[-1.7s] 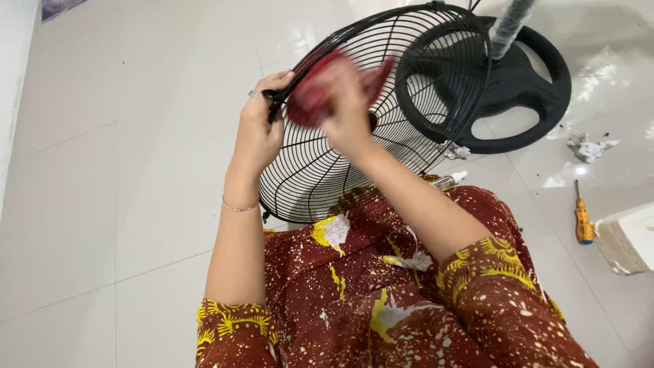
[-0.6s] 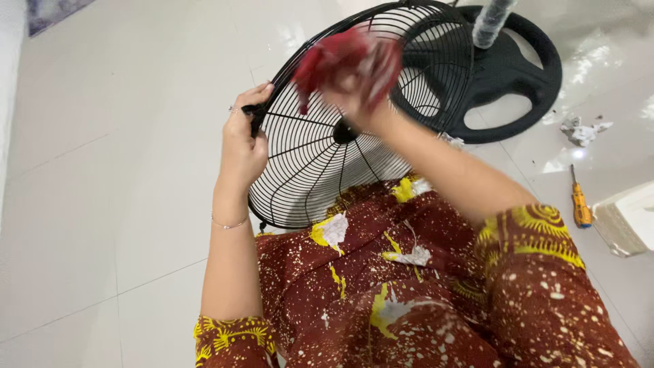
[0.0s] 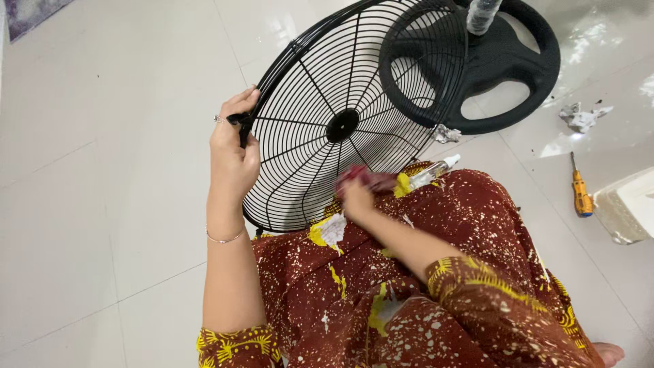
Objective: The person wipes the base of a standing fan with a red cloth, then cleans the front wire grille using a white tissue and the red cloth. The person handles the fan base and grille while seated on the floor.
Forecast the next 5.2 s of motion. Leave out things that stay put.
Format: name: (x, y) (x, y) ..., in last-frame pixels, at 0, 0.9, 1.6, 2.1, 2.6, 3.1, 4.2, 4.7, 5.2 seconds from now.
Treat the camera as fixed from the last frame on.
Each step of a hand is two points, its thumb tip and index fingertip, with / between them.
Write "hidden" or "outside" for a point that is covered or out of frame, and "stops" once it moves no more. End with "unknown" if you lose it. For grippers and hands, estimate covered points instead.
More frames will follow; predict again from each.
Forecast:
black wire fan grille: (343, 125) (341, 130) (333, 129) (331, 128) (334, 128) (299, 131) (286, 180) (285, 188) (283, 182)
red striped cloth: (362, 181) (391, 157) (323, 205) (321, 209) (346, 116) (385, 160) (403, 185) (390, 183) (403, 184)
left hand: (245, 139)/(256, 99) (249, 141)/(261, 110) (235, 143)/(245, 103) (237, 141)/(247, 102) (238, 145)/(249, 104) (201, 152)/(199, 105) (210, 248)/(195, 232) (211, 244)/(202, 232) (205, 240)/(192, 242)
right hand: (348, 184)/(350, 183) (408, 159)/(401, 150) (303, 235)/(302, 228) (324, 222)/(329, 185) (343, 145)/(343, 122) (387, 168)/(397, 147) (387, 161)/(387, 172) (374, 161)/(374, 171) (400, 158)/(394, 173)

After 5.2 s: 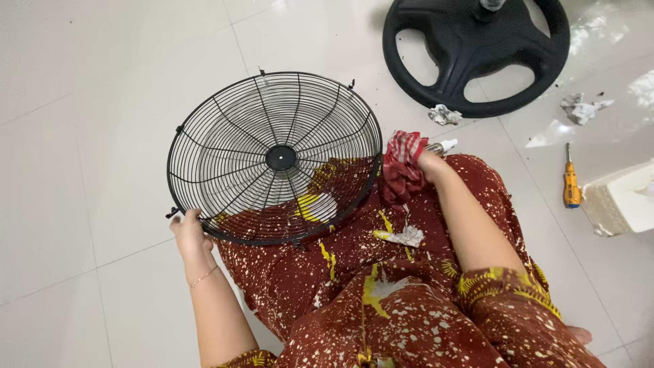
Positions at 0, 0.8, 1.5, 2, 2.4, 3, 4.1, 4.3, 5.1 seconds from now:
red striped cloth: (404, 166) (371, 154) (386, 83) (326, 118) (318, 118) (325, 126) (329, 140) stops
small clear spray bottle: (438, 149) (438, 149) (438, 149) (438, 149) (428, 158) (387, 158) (337, 160) (333, 161) (329, 165)
left hand: (196, 215)/(181, 217) (372, 156)/(335, 126) (358, 116)/(334, 91) (312, 117)/(324, 112) (295, 117)/(309, 108) (326, 124)/(318, 113) (319, 120)/(318, 111) stops
right hand: (403, 138)/(395, 153) (414, 129)/(421, 100) (416, 84)/(406, 59) (422, 116)/(447, 111) (425, 141)/(448, 140) (380, 143)/(377, 108) (348, 155)/(345, 117) (349, 155)/(343, 117) (352, 149)/(345, 120)

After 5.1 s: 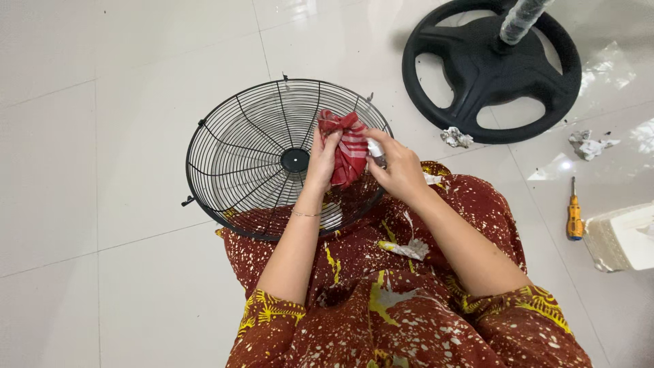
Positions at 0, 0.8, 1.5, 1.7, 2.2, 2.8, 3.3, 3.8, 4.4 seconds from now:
red striped cloth: (345, 146) (345, 145) (348, 147) (347, 146) (347, 145) (346, 146) (346, 146) (352, 154) (385, 169)
small clear spray bottle: (377, 154) (391, 162) (384, 157) (383, 154) (384, 152) (384, 154) (432, 140) (464, 166) (467, 170)
left hand: (337, 131)/(336, 119) (335, 132)/(329, 115) (338, 131)/(334, 117) (337, 131)/(332, 117) (336, 131)/(332, 116) (336, 132)/(333, 119) (328, 131)/(330, 127) (330, 140)/(349, 140) (209, 198)/(177, 223)
right hand: (366, 158)/(363, 131) (373, 156)/(374, 155) (367, 139)/(374, 159) (368, 139)/(375, 155) (368, 139)/(377, 149) (368, 140)/(375, 153) (421, 139)/(430, 129) (463, 149)/(493, 131) (398, 153)/(379, 155)

